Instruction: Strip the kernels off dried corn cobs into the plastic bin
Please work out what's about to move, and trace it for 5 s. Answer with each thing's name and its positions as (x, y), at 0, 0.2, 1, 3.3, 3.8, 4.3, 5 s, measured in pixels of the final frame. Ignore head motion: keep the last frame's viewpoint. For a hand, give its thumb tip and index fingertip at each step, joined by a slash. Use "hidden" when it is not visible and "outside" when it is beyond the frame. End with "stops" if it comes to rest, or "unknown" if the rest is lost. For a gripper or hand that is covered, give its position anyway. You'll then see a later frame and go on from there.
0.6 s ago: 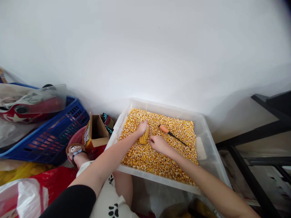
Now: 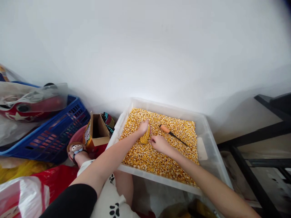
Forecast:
left hand: (148, 119)/(151, 126) (148, 119)/(151, 126) (148, 119)/(151, 126) (152, 122)/(153, 130) (149, 119)/(151, 126) (155, 123)/(155, 132) (149, 119)/(151, 126)

